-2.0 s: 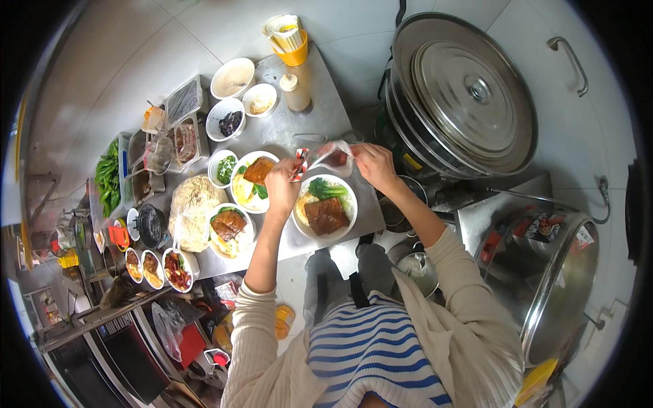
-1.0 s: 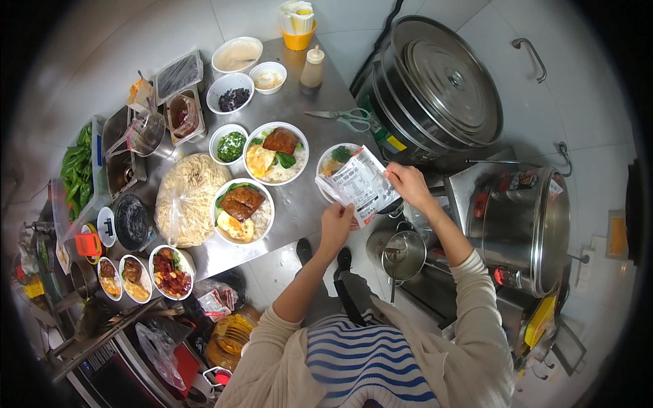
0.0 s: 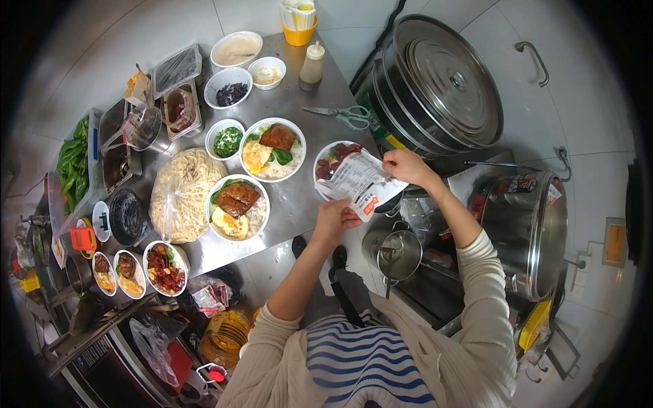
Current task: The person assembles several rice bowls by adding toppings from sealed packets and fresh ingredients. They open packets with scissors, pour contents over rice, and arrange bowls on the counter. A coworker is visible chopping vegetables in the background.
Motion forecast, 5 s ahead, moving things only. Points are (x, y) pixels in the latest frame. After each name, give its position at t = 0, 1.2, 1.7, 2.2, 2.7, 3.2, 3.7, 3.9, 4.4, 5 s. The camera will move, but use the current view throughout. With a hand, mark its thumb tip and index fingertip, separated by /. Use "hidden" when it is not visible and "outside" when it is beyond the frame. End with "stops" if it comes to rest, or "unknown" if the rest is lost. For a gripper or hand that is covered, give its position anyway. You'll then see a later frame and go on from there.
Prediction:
white and red food packet: (361, 184) (373, 187) (374, 178) (369, 176) (355, 169) (359, 169) (360, 166) (372, 178) (274, 273) (199, 306)
left hand: (349, 198)/(354, 205) (353, 200)/(358, 205) (339, 186)/(340, 195) (335, 188)/(341, 195) (323, 186)/(325, 195) (326, 184)/(331, 188) (326, 180)/(333, 184) (343, 192)/(346, 200) (269, 284)/(266, 281) (211, 308)/(215, 309)
right hand: (386, 166)/(387, 168) (387, 163)/(394, 165) (378, 160)/(387, 158) (369, 155)/(379, 153) (354, 148)/(361, 147) (360, 146)/(367, 143) (364, 140)/(372, 140) (384, 151)/(385, 151) (324, 246)/(313, 240) (276, 317)/(268, 314)

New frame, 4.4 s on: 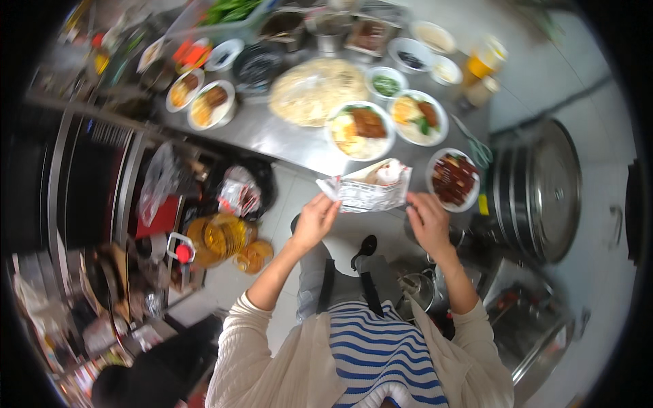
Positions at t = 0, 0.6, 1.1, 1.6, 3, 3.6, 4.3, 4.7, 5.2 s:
white and red food packet: (367, 189) (225, 194) (234, 201) (245, 195) stops
white rice bowl with toppings: (452, 180) (452, 180) (452, 180) (452, 180) (448, 182) (448, 188) (252, 133) (252, 123) (252, 122)
left hand: (337, 204)/(336, 201) (231, 206)/(234, 209) (251, 208)/(245, 198) (256, 195)/(252, 193) (414, 187)/(414, 180) (412, 199)/(411, 187) (230, 150)/(229, 142) (227, 146)/(230, 138) (339, 161)/(333, 142)
right hand: (412, 209)/(410, 196) (291, 250)/(286, 243) (301, 255)/(298, 249) (300, 244)/(299, 239) (471, 191)/(469, 187) (469, 199)/(471, 197) (283, 135)/(287, 132) (284, 128)/(285, 128) (435, 149)/(437, 147)

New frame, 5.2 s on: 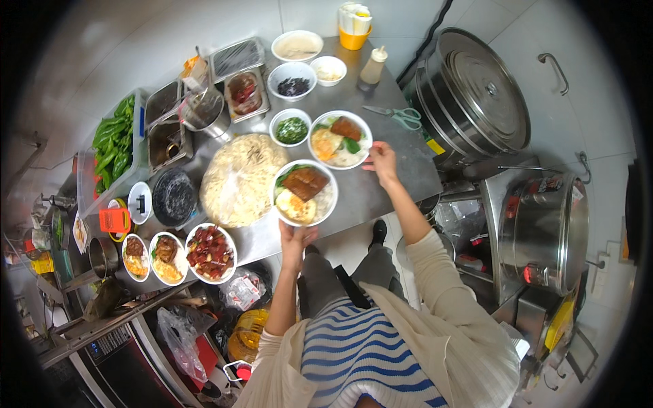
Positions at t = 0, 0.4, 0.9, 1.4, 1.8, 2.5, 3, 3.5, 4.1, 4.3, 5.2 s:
white and red food packet: hidden hidden hidden (561, 201) (576, 216) (411, 121) (372, 131) (389, 125) (391, 123) (392, 124) (401, 112)
white rice bowl with sliced tofu and egg: (305, 193) (312, 194) (339, 195) (329, 195) (330, 193) (357, 182) stops
white rice bowl with tofu, egg and greens: (340, 140) (365, 155) (415, 173) stops
green-handled scissors: (396, 114) (396, 114) (396, 114) (396, 114) (396, 114) (396, 114) (396, 114) (400, 118) (408, 125) (404, 125) (395, 126)
left hand: (303, 226)/(285, 212) (306, 223)/(287, 216) (331, 220)/(309, 214) (320, 221)/(308, 213) (323, 216)/(297, 212) (329, 162)/(331, 155) (372, 123)/(368, 117) (389, 122)/(391, 117) (397, 118)/(396, 115) (401, 119)/(400, 116) (402, 107)/(403, 104)
right hand: (369, 149)/(369, 144) (390, 163)/(392, 158) (455, 186)/(454, 187) (560, 213)/(564, 211) (593, 207)/(594, 211) (421, 125)/(417, 128) (388, 142)/(390, 145) (418, 129)/(419, 122) (424, 136)/(425, 116) (420, 133)/(422, 115) (397, 134)/(398, 112)

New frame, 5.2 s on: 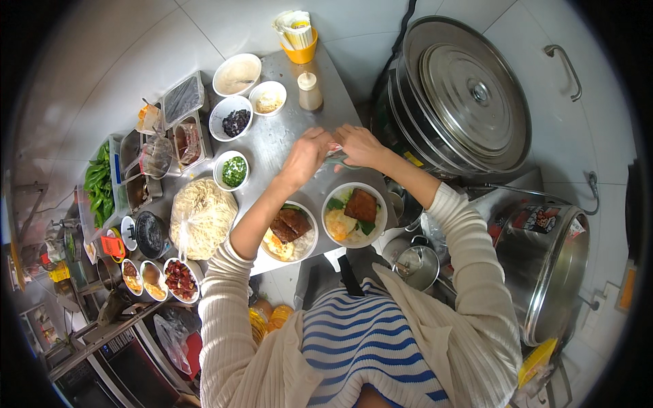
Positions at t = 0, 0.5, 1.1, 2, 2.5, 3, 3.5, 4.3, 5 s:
white and red food packet: (329, 153) (279, 156) (289, 162) (300, 157) (285, 154) (287, 235) (296, 248) (292, 241) (296, 242)
green-handled scissors: (337, 158) (345, 144) stops
left hand: (330, 146)/(332, 142) (264, 147)/(266, 148) (257, 169)/(257, 158) (283, 171)/(279, 172) (268, 172)/(265, 174) (275, 255)/(273, 257) (288, 262)/(291, 264) (276, 254)/(282, 257) (282, 258)/(287, 261)
right hand: (340, 167)/(340, 142) (365, 156)/(366, 140) (331, 165)/(328, 159) (324, 156)/(328, 154) (315, 150)/(317, 150) (319, 237)/(322, 234) (323, 237)/(325, 234) (308, 219)/(312, 216) (310, 219)/(316, 215)

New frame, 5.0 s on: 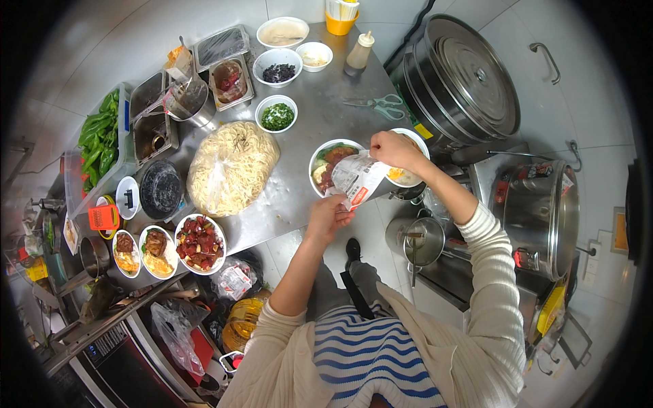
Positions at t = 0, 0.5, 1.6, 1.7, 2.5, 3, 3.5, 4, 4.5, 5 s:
white and red food packet: (357, 177) (356, 167) (365, 182) (365, 182) (367, 190) (391, 215) (342, 306) (235, 286) (235, 276) (245, 276)
left hand: (343, 195)/(346, 199) (323, 178)/(330, 182) (338, 193)/(343, 197) (339, 193)/(344, 197) (342, 195)/(347, 199) (354, 204)/(357, 213) (305, 257)/(304, 249) (246, 299)/(250, 300) (255, 273)/(257, 273) (368, 244)/(370, 244)
right hand: (373, 153)/(375, 151) (358, 139)/(363, 138) (371, 147)/(376, 143) (372, 148)/(377, 143) (376, 149)/(382, 145) (403, 165)/(407, 165) (377, 217)/(373, 212) (342, 266)/(333, 263) (354, 263)/(349, 258) (556, 224)/(557, 226)

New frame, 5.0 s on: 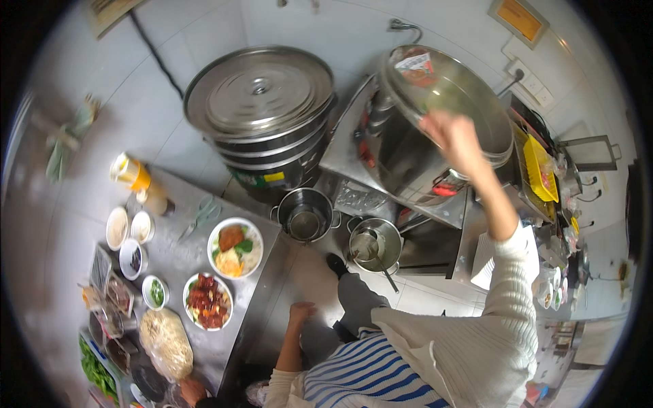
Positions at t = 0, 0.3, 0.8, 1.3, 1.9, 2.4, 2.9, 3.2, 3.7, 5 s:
white and red food packet: (415, 68) (416, 67) (430, 61) (292, 93) (189, 230) (193, 229) (189, 229) (190, 223) (187, 222) (174, 228)
green-handled scissors: (201, 216) (201, 216) (201, 216) (201, 216) (201, 216) (207, 213) (214, 186) (206, 204) (204, 211) (198, 214)
left hand: (309, 308)/(312, 306) (310, 291)/(315, 285) (306, 296)/(309, 287) (284, 287)/(291, 276) (182, 225)/(179, 224) (192, 228)/(191, 224) (186, 226)/(185, 222) (187, 222)/(186, 221) (187, 222)/(186, 220) (169, 221)/(168, 220)
right hand: (420, 132)/(427, 130) (426, 59)/(425, 58) (447, 47)/(450, 47) (319, 49)/(321, 56) (183, 239)/(187, 244) (210, 209)/(208, 206) (234, 186)/(220, 169) (225, 199)/(210, 185) (218, 209)/(207, 193) (212, 207)/(200, 195)

